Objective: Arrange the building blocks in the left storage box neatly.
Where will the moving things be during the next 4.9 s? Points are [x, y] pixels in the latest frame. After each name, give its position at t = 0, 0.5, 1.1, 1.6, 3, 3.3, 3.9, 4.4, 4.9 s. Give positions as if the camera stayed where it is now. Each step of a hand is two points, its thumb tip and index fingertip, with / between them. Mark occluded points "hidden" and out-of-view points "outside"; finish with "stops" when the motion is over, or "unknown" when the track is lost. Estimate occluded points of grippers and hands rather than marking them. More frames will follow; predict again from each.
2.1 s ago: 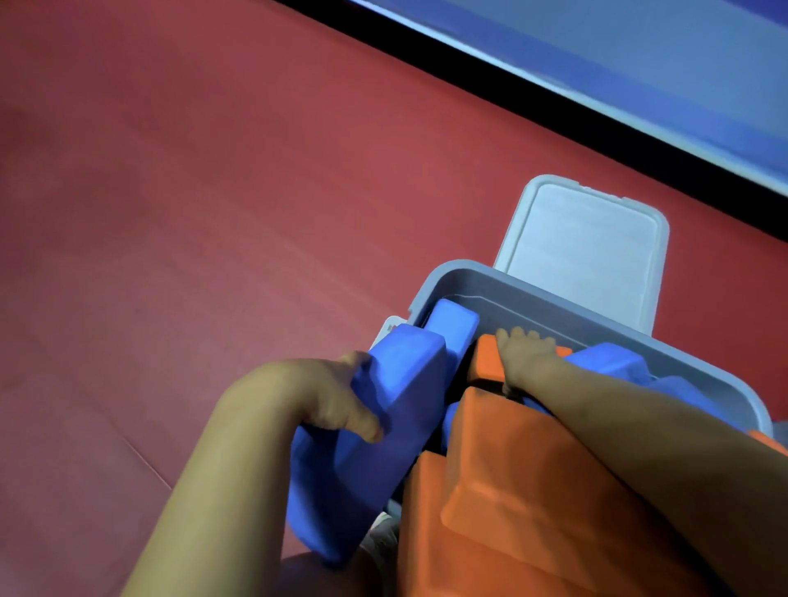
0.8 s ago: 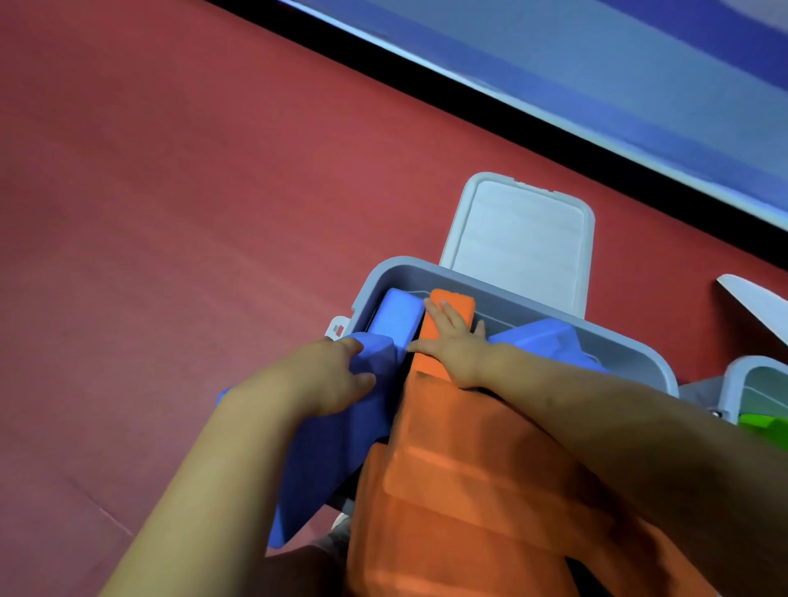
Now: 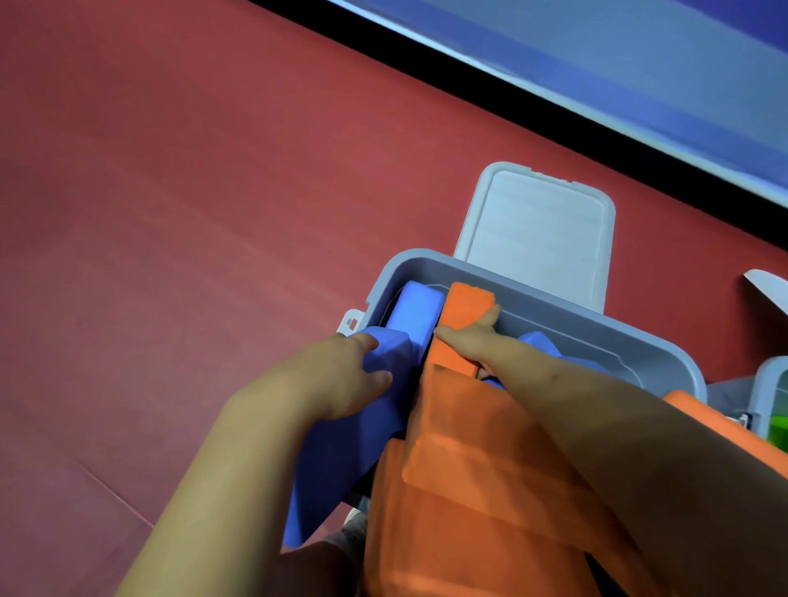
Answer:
blue foam block: [339, 431] [331, 433] [290, 419] stops
orange foam block: [499, 458] [499, 458] [519, 437] [536, 430] [344, 435] [232, 401] stops
blue foam block: [618, 391] [618, 391] [711, 428] [778, 477] [461, 472] [394, 506] [406, 479] [383, 449] [374, 445]
blue foam block: [532, 351] [532, 351] [532, 351] [532, 351] [532, 351] [532, 351] [532, 351] [528, 396] [534, 406]
left hand: [387, 367]/[378, 329] [395, 363]/[385, 326] [492, 397]/[471, 368] [482, 458]/[499, 374] [346, 450]/[289, 441] [470, 308]/[469, 249] [496, 316]/[472, 288] [509, 314]/[482, 319] [533, 310]/[498, 288]
right hand: [435, 327]/[507, 302] [415, 340]/[486, 313] [531, 356]/[541, 334] [686, 432]/[710, 336] [395, 554]/[415, 433] outside/[335, 501] [570, 386]/[595, 368] [517, 370]/[549, 348] [517, 382]/[531, 313]

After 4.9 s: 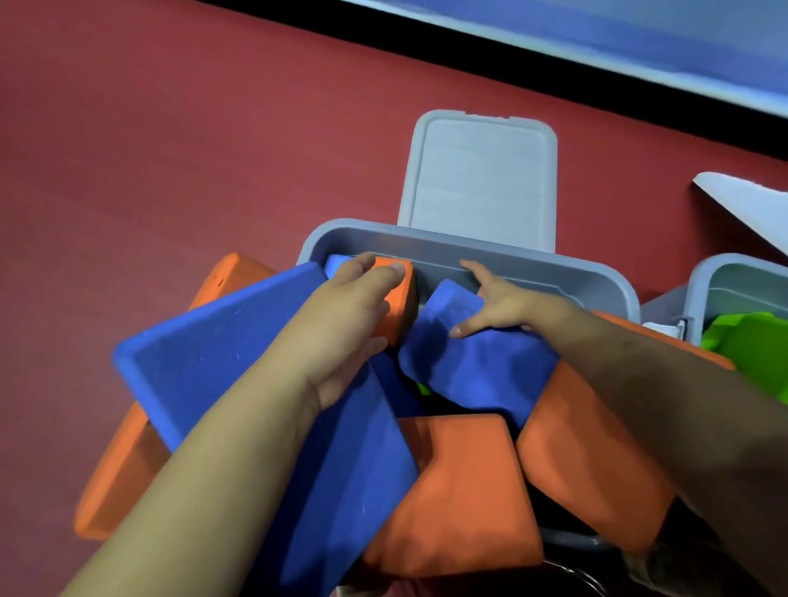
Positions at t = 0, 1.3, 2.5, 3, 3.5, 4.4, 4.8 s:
blue foam block: [273, 425] [283, 411] stops
blue foam block: [474, 353] [535, 382] stops
green foam block: [425, 389] [425, 389] [466, 343] [464, 344] [464, 338] [473, 340] [444, 331]
left hand: [398, 262]/[380, 246] [406, 270]/[414, 270] [348, 232]/[394, 243] [349, 227]/[397, 241] [360, 227]/[404, 242] [368, 227]/[407, 243] [366, 224]/[406, 239]
right hand: [449, 334]/[461, 262] [517, 332]/[567, 348] [484, 299]/[525, 302] [487, 327]/[499, 312] [486, 334]/[498, 311] [457, 332]/[465, 333] [414, 387]/[391, 352]

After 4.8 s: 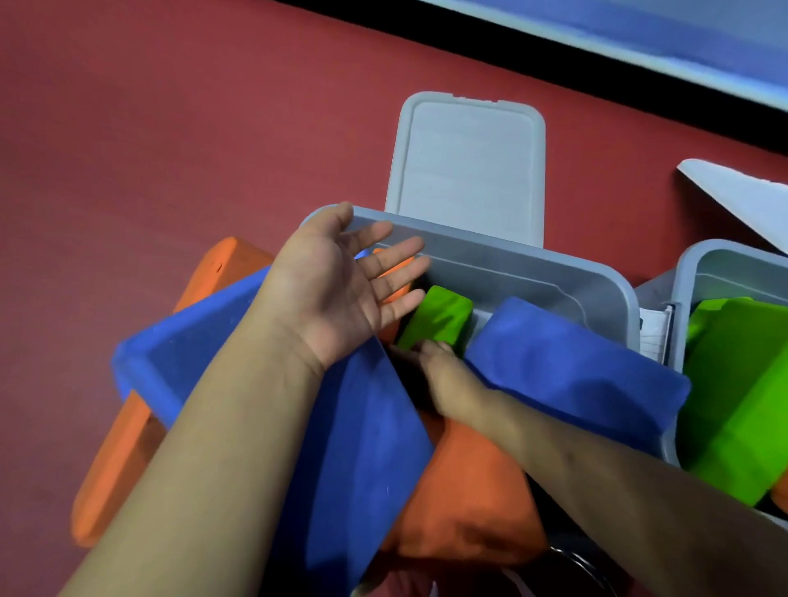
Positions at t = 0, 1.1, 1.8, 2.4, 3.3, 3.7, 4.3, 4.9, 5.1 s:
orange foam block: [468, 495] [468, 495] [468, 495] [468, 495] [468, 495] [468, 495] [468, 495] [514, 502] [592, 474]
orange foam block: [547, 435] [547, 435] [547, 435] [547, 435] [554, 370] [535, 338] [558, 354] stops
blue foam block: [573, 375] [573, 375] [488, 327] [487, 323] [496, 338] stops
green foam block: [436, 320] [426, 305] [434, 310] stops
left hand: [358, 207]/[401, 224] [356, 207]/[403, 225] [356, 209]/[403, 227] [361, 209]/[406, 231] [427, 241]/[452, 277] [421, 241]/[446, 279] [461, 282]/[461, 304] [468, 390]/[444, 399] [467, 418]/[437, 414]
right hand: [406, 378]/[382, 343] [392, 300]/[434, 289] [453, 336]/[509, 293] [482, 318]/[513, 288] [511, 380]/[584, 335] [496, 344]/[553, 309] [496, 411]/[529, 390] [564, 454]/[555, 436] [619, 437]/[665, 391]

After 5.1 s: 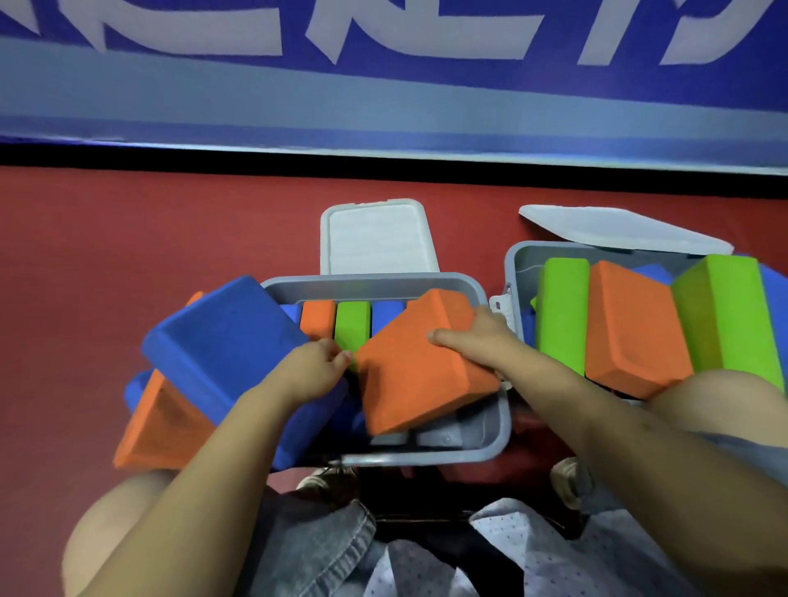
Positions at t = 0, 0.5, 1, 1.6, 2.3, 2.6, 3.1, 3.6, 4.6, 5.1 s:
orange foam block: [164, 418] [164, 418] [164, 418] [164, 418] [178, 408] [186, 393] [260, 387] [262, 383] [271, 379] [277, 379]
orange foam block: [425, 361] [450, 363] [448, 372] [440, 387] [431, 407] [428, 406] [434, 415] stops
blue foam block: [244, 367] [244, 367] [244, 367] [244, 367] [266, 362] [269, 359] [305, 380] [304, 392] [389, 372] [381, 384]
left hand: [347, 349]/[337, 360] [350, 342]/[336, 355] [348, 344]/[335, 353] [347, 339]/[334, 347] [358, 342]/[346, 350] [358, 336]/[348, 338] [268, 307]/[274, 309] [255, 362]/[282, 338] [267, 361]/[253, 323] [285, 366]/[263, 323]
right hand: [430, 333]/[466, 313] [437, 338]/[472, 280] [431, 337]/[456, 286] [408, 378]/[443, 326] [418, 410]/[431, 355] [409, 397]/[423, 348] [322, 325]/[326, 351] [257, 312]/[303, 288] [368, 331]/[388, 297] [354, 374]/[378, 329]

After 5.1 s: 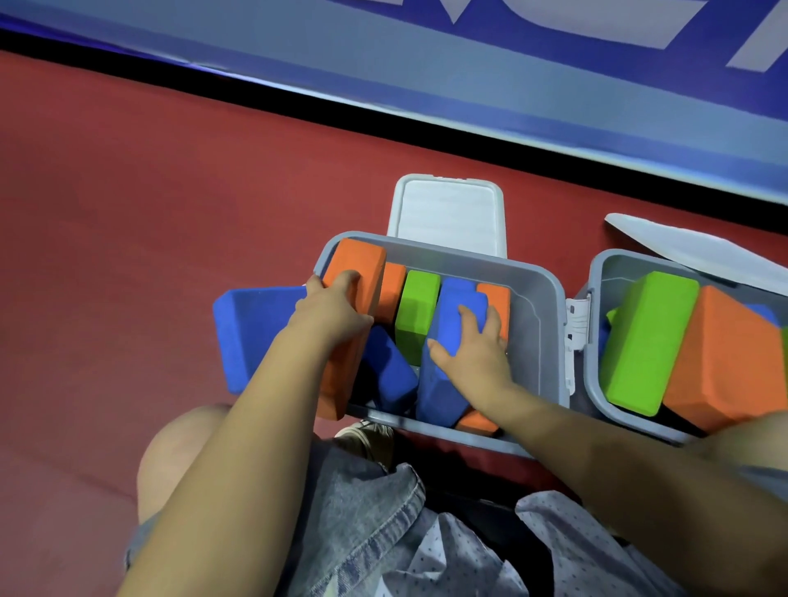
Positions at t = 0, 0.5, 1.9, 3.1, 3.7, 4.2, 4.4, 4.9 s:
blue foam block: [259, 335] [259, 335] [259, 335] [259, 335] [259, 335] [259, 335] [300, 318] [272, 311]
orange foam block: [347, 327] [354, 326] [403, 264] [491, 279] [489, 277] [480, 280] [455, 294] [425, 295]
blue foam block: [452, 357] [442, 364] [440, 387] stops
left hand: [369, 316]/[353, 270] [374, 329]/[362, 268] [375, 245]/[372, 252] [411, 366]/[361, 336] [410, 367]/[357, 332] [382, 306]/[368, 311] [281, 260]/[224, 225] [311, 334]/[267, 307]
right hand: [430, 341]/[460, 303] [419, 371]/[447, 328] [458, 279]/[448, 285] [492, 328]/[525, 266] [486, 320]/[513, 251] [480, 324]/[497, 256] [461, 338]/[478, 270] [441, 345]/[451, 277]

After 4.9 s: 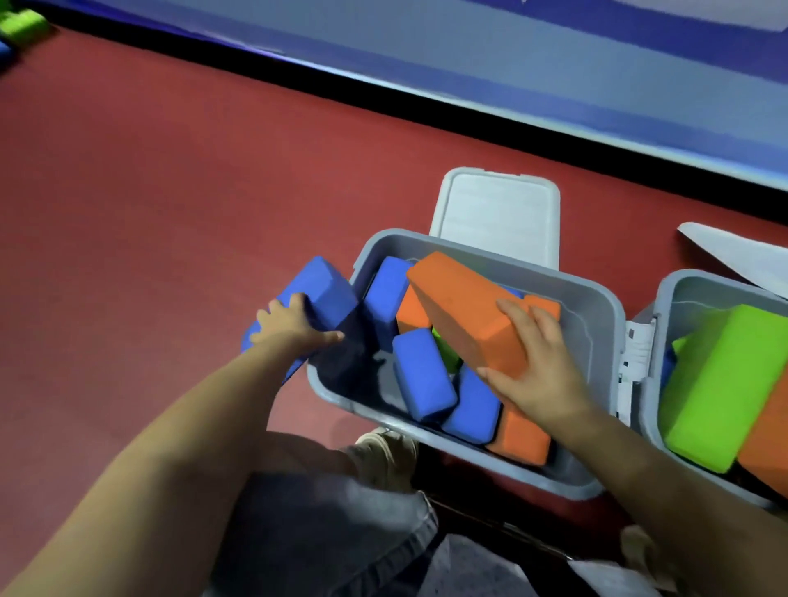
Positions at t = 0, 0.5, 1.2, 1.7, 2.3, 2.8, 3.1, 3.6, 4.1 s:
blue foam block: [305, 314] [305, 308] [501, 332] [552, 387] stops
orange foam block: [468, 318] [448, 314] [623, 281] [597, 283] [539, 270] [525, 275] [533, 277] [530, 276] [525, 274]
blue foam block: [424, 373] [424, 373] [424, 373] [424, 373] [420, 371] [414, 359] [400, 336] [418, 343] [433, 375]
left hand: [343, 338]/[302, 306] [335, 327]/[293, 289] [470, 298]/[456, 300] [500, 330]/[487, 347] [447, 364]/[392, 330] [425, 332]/[371, 315] [420, 323]/[396, 267] [438, 330]/[430, 273] [456, 381]/[430, 319]
right hand: [480, 370]/[498, 297] [457, 367]/[484, 290] [602, 341]/[673, 276] [585, 355]/[654, 297] [532, 331]/[590, 274] [526, 332]/[564, 277] [528, 330]/[576, 274] [526, 327]/[568, 270] [520, 325]/[566, 268]

